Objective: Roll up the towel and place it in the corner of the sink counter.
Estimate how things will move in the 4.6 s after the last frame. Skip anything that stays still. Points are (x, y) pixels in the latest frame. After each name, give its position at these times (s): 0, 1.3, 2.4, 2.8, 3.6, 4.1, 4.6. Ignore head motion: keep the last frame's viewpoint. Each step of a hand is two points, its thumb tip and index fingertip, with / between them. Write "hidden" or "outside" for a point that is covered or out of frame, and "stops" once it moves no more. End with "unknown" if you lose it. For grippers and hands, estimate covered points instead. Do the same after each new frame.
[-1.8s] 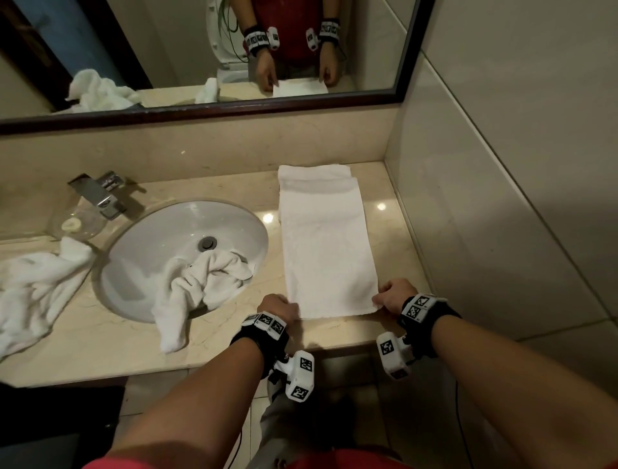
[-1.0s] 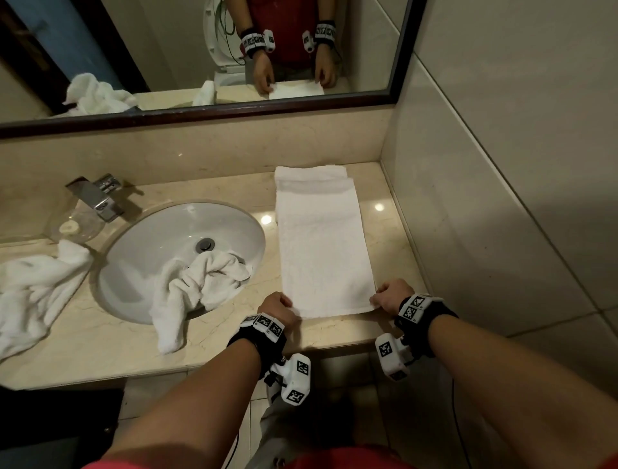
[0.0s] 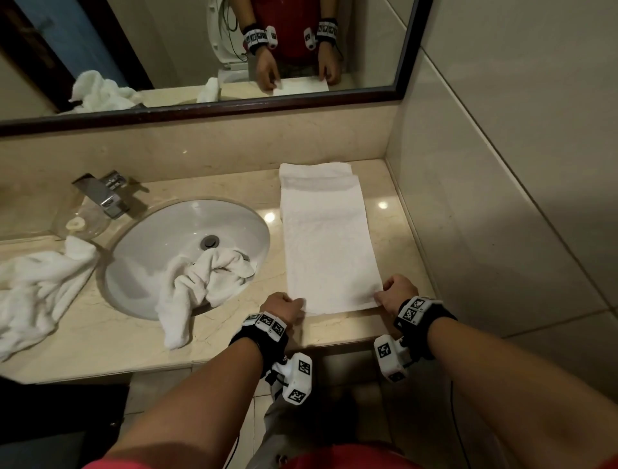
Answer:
left hand: (302, 302)/(295, 306) (299, 298)/(299, 297) (301, 286)/(299, 289) (298, 287)/(299, 284) (314, 298)/(317, 286) (314, 296)/(321, 292) (311, 299)/(318, 297)
right hand: (377, 297)/(383, 291) (377, 284)/(378, 284) (377, 275)/(379, 276) (377, 275)/(376, 268) (371, 287)/(359, 274) (373, 288)/(364, 285) (375, 292)/(368, 287)

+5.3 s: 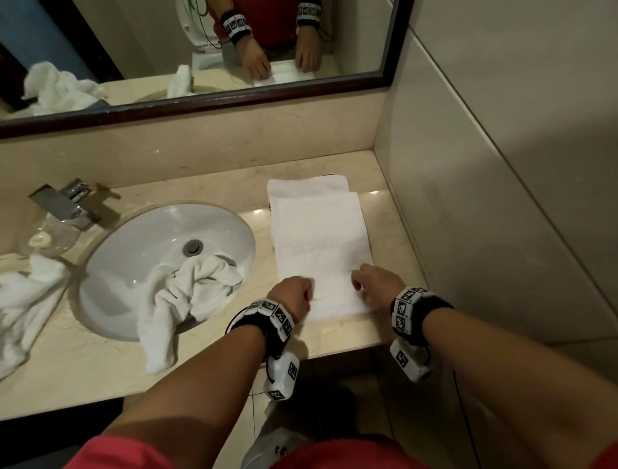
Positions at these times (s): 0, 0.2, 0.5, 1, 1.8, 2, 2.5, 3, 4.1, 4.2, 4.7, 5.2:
left hand: (297, 301)/(308, 303) (304, 303)/(313, 305) (318, 322)/(317, 298) (311, 311)/(317, 292) (307, 293)/(311, 288) (306, 293)/(308, 286) (300, 289)/(309, 291) (304, 315)/(313, 290) (302, 265)/(305, 269) (296, 247)/(296, 252) (287, 215)/(292, 211) (281, 206)/(282, 199)
right hand: (367, 289)/(359, 289) (360, 297)/(357, 294) (363, 307)/(352, 290) (358, 298)/(347, 288) (358, 283)/(353, 279) (358, 279)/(350, 277) (353, 283)/(349, 280) (361, 296)/(351, 284) (333, 284)/(331, 269) (331, 277)/(329, 266) (332, 273)/(326, 268) (339, 293)/(330, 291)

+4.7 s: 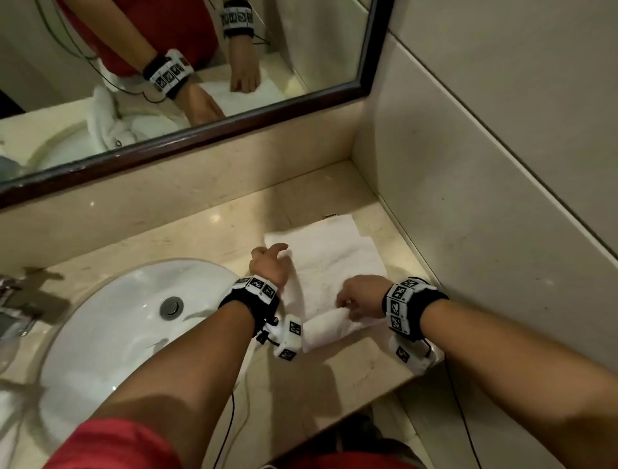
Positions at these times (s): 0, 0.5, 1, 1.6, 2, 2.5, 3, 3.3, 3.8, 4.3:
white towel with red logo: (326, 280) (322, 291) (313, 291) (324, 298) (330, 305) (334, 311) (334, 310) (333, 309) (335, 316) (329, 315)
left hand: (281, 256)/(284, 248) (271, 245)/(268, 235) (258, 251)/(262, 250) (280, 278)/(276, 265) (309, 333)/(318, 327) (363, 382)/(355, 363) (357, 397)/(352, 362) (354, 393)/(350, 359) (362, 398)/(347, 371) (334, 387)/(339, 374)
right hand: (351, 316)/(342, 309) (364, 335)/(352, 332) (370, 345)/(359, 337) (372, 352)/(361, 348) (369, 352)/(358, 344) (368, 356)/(363, 349) (375, 367)/(361, 358) (393, 377)/(364, 354) (385, 377)/(368, 358) (375, 360)/(362, 350)

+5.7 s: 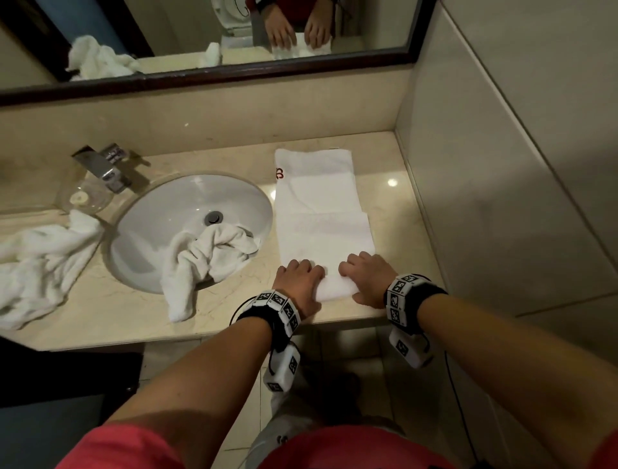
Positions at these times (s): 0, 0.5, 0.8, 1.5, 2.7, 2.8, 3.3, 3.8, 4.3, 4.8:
left hand: (318, 304)/(321, 274) (306, 298)/(314, 285) (304, 287)/(308, 274) (302, 280)/(300, 272) (310, 307)/(318, 274) (313, 304)/(319, 275) (313, 300)/(317, 268) (304, 280)/(317, 266) (305, 266)/(310, 259) (301, 261)/(306, 254)
right hand: (355, 295)/(345, 274) (352, 292)/(343, 277) (347, 282)/(343, 269) (343, 272)/(339, 260) (361, 298)/(345, 275) (360, 300)/(344, 274) (353, 280)/(342, 262) (350, 279)/(342, 260) (346, 268)/(346, 254) (343, 262)/(344, 249)

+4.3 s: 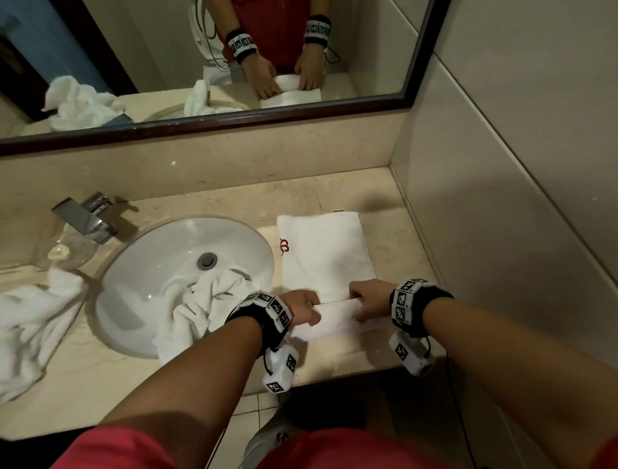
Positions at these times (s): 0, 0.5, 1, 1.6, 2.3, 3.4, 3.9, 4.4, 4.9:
white towel with red logo: (327, 278) (327, 278) (327, 278) (329, 279) (333, 285) (330, 281) (339, 299) (338, 295) (338, 294)
left hand: (314, 319)/(318, 309) (310, 314)/(314, 305) (307, 313)/(312, 298) (312, 330)/(315, 300) (322, 329)/(318, 306) (313, 303)/(311, 298) (318, 320)/(318, 310) (321, 321)/(325, 308) (323, 335)/(327, 297)
right hand: (358, 319)/(356, 302) (353, 312)/(353, 296) (361, 309)/(346, 296) (365, 326)/(348, 300) (365, 321)/(350, 295) (354, 294)/(355, 283) (367, 314)/(356, 297) (374, 320)/(366, 316) (369, 343)/(354, 299)

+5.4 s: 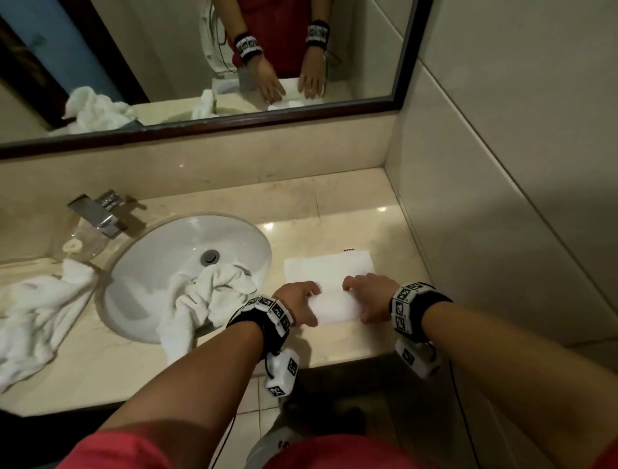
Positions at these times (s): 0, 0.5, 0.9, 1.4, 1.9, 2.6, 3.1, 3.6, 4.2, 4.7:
left hand: (313, 321)/(317, 294) (313, 299)/(309, 288) (310, 287)/(300, 278) (308, 286)/(319, 276) (313, 303)/(323, 275) (316, 313)/(321, 284) (310, 293)/(311, 279) (309, 283)/(312, 278) (291, 267)/(286, 263) (333, 304)/(331, 303)
right hand: (363, 314)/(346, 288) (346, 297)/(340, 277) (349, 282)/(349, 267) (353, 284)/(350, 272) (360, 292)/(354, 280) (365, 308)/(342, 277) (348, 290)/(333, 266) (345, 299)/(329, 268) (338, 302)/(344, 277) (333, 308)/(340, 302)

